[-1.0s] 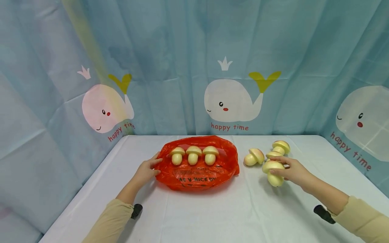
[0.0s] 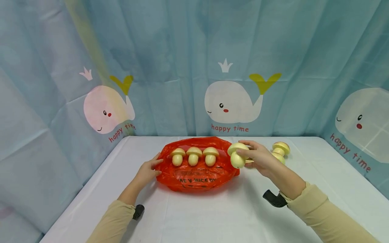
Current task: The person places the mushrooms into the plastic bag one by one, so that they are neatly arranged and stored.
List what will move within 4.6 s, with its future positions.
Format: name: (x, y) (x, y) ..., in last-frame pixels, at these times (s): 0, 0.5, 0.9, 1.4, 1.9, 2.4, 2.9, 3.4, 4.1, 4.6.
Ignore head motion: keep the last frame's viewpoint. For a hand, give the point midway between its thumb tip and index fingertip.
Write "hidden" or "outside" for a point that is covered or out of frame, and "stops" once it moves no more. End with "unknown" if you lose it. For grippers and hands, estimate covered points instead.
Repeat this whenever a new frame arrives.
pale yellow toy mushroom: (238, 155) (208, 154) (189, 161) (176, 170) stops
right hand: (235, 147) (207, 149) (188, 156) (174, 168) (171, 168) (171, 170) (176, 168) (192, 162) (228, 153) (246, 151)

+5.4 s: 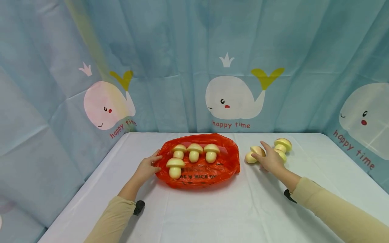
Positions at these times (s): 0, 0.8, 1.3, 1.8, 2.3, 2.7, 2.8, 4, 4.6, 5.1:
pale yellow toy mushroom: (255, 155) (255, 155) (255, 152) (253, 146) (247, 144) (240, 144) (238, 144) (211, 155) (198, 168) (194, 171)
right hand: (255, 149) (253, 150) (254, 146) (253, 139) (248, 137) (241, 136) (240, 136) (211, 149) (195, 164) (190, 165)

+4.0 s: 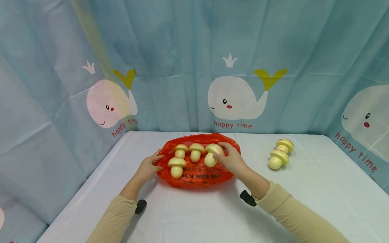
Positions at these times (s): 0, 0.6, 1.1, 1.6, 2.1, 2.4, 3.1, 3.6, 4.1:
pale yellow toy mushroom: (213, 155) (200, 168) (195, 170) stops
right hand: (212, 149) (196, 163) (192, 164) (191, 163) (193, 161) (198, 161) (227, 154) (247, 151) (261, 151)

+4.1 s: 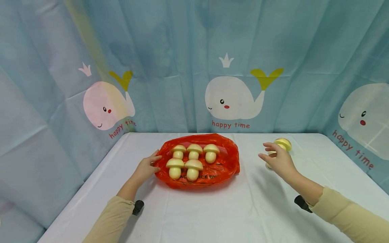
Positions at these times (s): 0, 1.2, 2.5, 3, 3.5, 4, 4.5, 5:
pale yellow toy mushroom: (274, 159) (274, 159) (275, 159) (273, 158) (268, 155) (259, 154) (248, 151) (230, 152)
right hand: (258, 151) (273, 154) (275, 154) (274, 153) (269, 149) (259, 148) (248, 145) (229, 147)

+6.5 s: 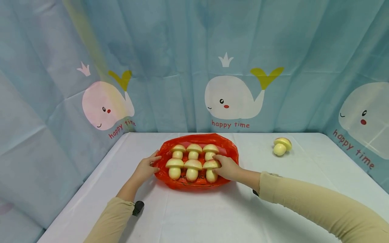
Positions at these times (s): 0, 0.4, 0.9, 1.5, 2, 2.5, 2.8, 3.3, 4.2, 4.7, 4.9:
pale yellow toy mushroom: (281, 146) (281, 146) (281, 146) (281, 146) (281, 146) (281, 146) (281, 146) (281, 146) (279, 149) (272, 147) (270, 147)
right hand: (209, 165) (216, 158) (233, 147) (258, 140) (266, 136) (275, 132) (280, 133) (281, 137) (279, 141) (271, 139) (269, 140)

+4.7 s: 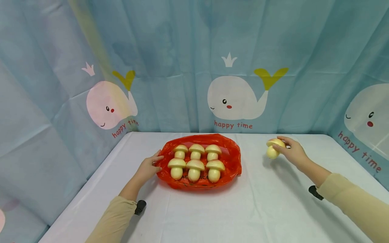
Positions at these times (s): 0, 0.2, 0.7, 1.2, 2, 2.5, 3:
pale yellow toy mushroom: (275, 148) (273, 149) (268, 147) (263, 148) (241, 150) (229, 156) (228, 159)
right hand: (274, 141) (272, 141) (267, 140) (262, 140) (238, 143) (225, 152) (222, 154)

